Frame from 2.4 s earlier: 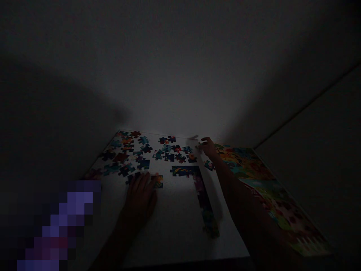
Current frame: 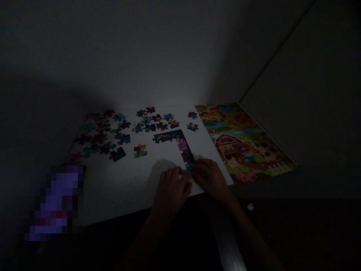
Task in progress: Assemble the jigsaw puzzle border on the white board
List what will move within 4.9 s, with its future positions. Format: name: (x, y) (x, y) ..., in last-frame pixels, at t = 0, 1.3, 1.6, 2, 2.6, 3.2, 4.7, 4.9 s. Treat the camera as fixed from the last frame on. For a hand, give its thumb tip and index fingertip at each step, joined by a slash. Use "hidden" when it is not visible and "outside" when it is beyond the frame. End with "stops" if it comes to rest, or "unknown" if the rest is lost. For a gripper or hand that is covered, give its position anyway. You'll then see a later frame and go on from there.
teal puzzle piece with red and white tip: (139, 128) (139, 128) (139, 128) (139, 128) (139, 128) (139, 128) (133, 122) (138, 142)
left hand: (188, 182)/(188, 176) (150, 187)/(156, 178) (150, 188)/(156, 179) (146, 175)/(149, 163) (143, 166)/(146, 155) (145, 165)/(147, 154) (134, 122)/(134, 119) (135, 139)/(141, 138)
right hand: (194, 172)/(190, 167) (190, 180)/(185, 174) (194, 176)/(190, 167) (190, 154)/(189, 148) (190, 146)/(189, 144) stops

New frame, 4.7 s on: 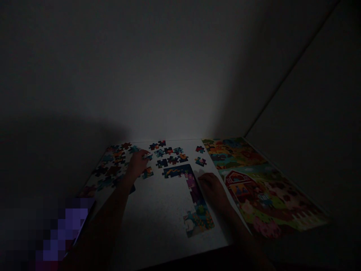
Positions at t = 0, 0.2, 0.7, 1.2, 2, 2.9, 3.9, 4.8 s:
teal puzzle piece with red and white tip: (148, 156) (151, 176) (151, 215) (152, 225) (152, 228) (152, 224) (153, 218) (150, 205)
purple puzzle piece with white patch: (136, 173) (136, 173) (136, 173) (136, 173) (136, 173) (136, 173) (136, 173) (134, 165)
left hand: (148, 156)/(149, 153) (148, 173)/(153, 172) (140, 214)/(145, 203) (144, 233)/(152, 212) (142, 244)/(151, 214) (146, 232)/(150, 211) (148, 227)/(147, 206) (149, 211)/(146, 196)
right hand: (202, 181)/(198, 181) (201, 181)/(198, 181) (201, 183)/(199, 183) (201, 184)/(199, 183) (201, 184)/(199, 183) (200, 184)/(198, 183) (193, 196)/(191, 186) (130, 173)/(130, 165)

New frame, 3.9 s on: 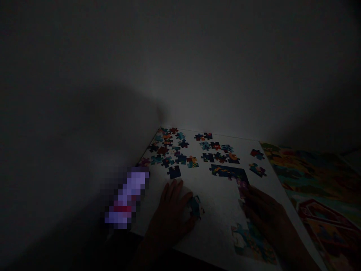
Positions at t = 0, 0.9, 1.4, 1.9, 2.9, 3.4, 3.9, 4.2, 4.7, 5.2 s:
teal puzzle piece with red and white tip: (196, 207) (194, 194) (196, 189) (198, 175) stops
purple puzzle piece with white patch: (181, 159) (180, 149) (219, 172) (219, 232) (229, 231) (230, 232) (229, 232) (229, 231) (223, 232) (223, 232)
left hand: (191, 214)/(192, 194) (194, 199)/(191, 183) (194, 194)/(191, 179) (209, 223)/(212, 211) (220, 239)/(233, 225) (226, 246)/(236, 242) (225, 244)/(236, 240) (226, 244)/(235, 241) (209, 226)/(218, 224) (209, 228)/(219, 228)
right hand: (244, 206)/(240, 192) (176, 156)/(176, 148) (215, 170)/(214, 164) (258, 252)/(248, 241) (251, 238)/(248, 229) (252, 238)/(248, 228) (252, 238)/(248, 228) (251, 238)/(248, 229) (248, 250)/(246, 230) (249, 252)/(245, 236)

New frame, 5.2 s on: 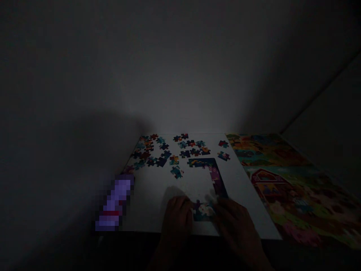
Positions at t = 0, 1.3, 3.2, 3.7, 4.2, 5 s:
teal puzzle piece with red and white tip: (177, 172) (179, 196) hidden hidden hidden hidden
left hand: (186, 209)/(194, 207) (178, 200)/(182, 187) (157, 191)/(160, 183) (158, 170)/(161, 165) (160, 168)/(162, 161) (150, 174)/(156, 167)
right hand: (217, 218)/(213, 208) (218, 215)/(214, 209) outside/(176, 270) unknown

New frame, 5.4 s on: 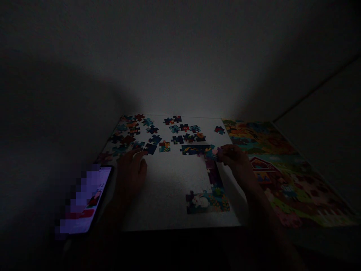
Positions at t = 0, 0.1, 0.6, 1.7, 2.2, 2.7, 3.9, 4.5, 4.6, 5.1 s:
teal, pink and purple puzzle piece: (215, 154) (193, 191) (181, 207) (183, 205) (183, 208) stops
puzzle piece with orange flower: (165, 146) (165, 146) (165, 146) (165, 146) (165, 146) (165, 146) (165, 146) (165, 149) (164, 154) (168, 203)
left hand: (144, 163)/(148, 156) (162, 185)/(167, 175) (180, 213)/(183, 194) (179, 215)/(188, 203) (166, 201)/(174, 197) (169, 201)/(174, 193) (176, 211)/(182, 196) (175, 204)/(178, 192) (165, 200)/(171, 190) (162, 213)/(168, 199)
right hand: (216, 157)/(219, 155) (198, 190)/(198, 184) (215, 205)/(211, 200) (209, 207)/(204, 202) unknown

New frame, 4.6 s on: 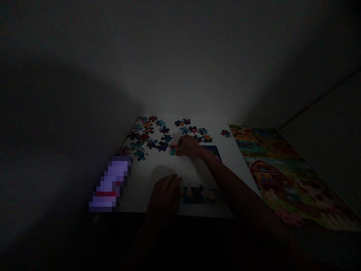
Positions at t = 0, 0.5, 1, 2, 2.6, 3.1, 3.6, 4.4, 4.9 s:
pale green puzzle piece with white animal: (211, 194) (211, 194) (211, 194) (211, 194) (220, 195) (220, 196) (219, 199) stops
purple puzzle piece with white patch: (200, 194) (200, 194) (200, 194) (200, 194) (209, 195) (208, 196) (207, 198) stops
teal, pink and purple puzzle piece: (190, 194) (190, 194) (190, 194) (190, 194) (200, 195) (199, 196) (197, 198) stops
puzzle piece with orange flower: (175, 150) (179, 190) (182, 193) (188, 194) (189, 194) (187, 195) stops
L-shaped assembled puzzle border section: (216, 154) (216, 154) (216, 154) (216, 154) (228, 164) (227, 164) stops
left hand: (177, 187)/(182, 179) (173, 198)/(178, 187) (177, 198)/(182, 190) (184, 198)/(191, 192) (188, 203)/(192, 190) (179, 206)/(184, 188) (180, 202)/(184, 185) unknown
right hand: (178, 152)/(179, 146) (185, 187)/(181, 186) (199, 201)/(193, 196) (229, 202)/(230, 187) (229, 199)/(231, 187) (234, 198)/(233, 190) (234, 198)/(233, 189) unknown

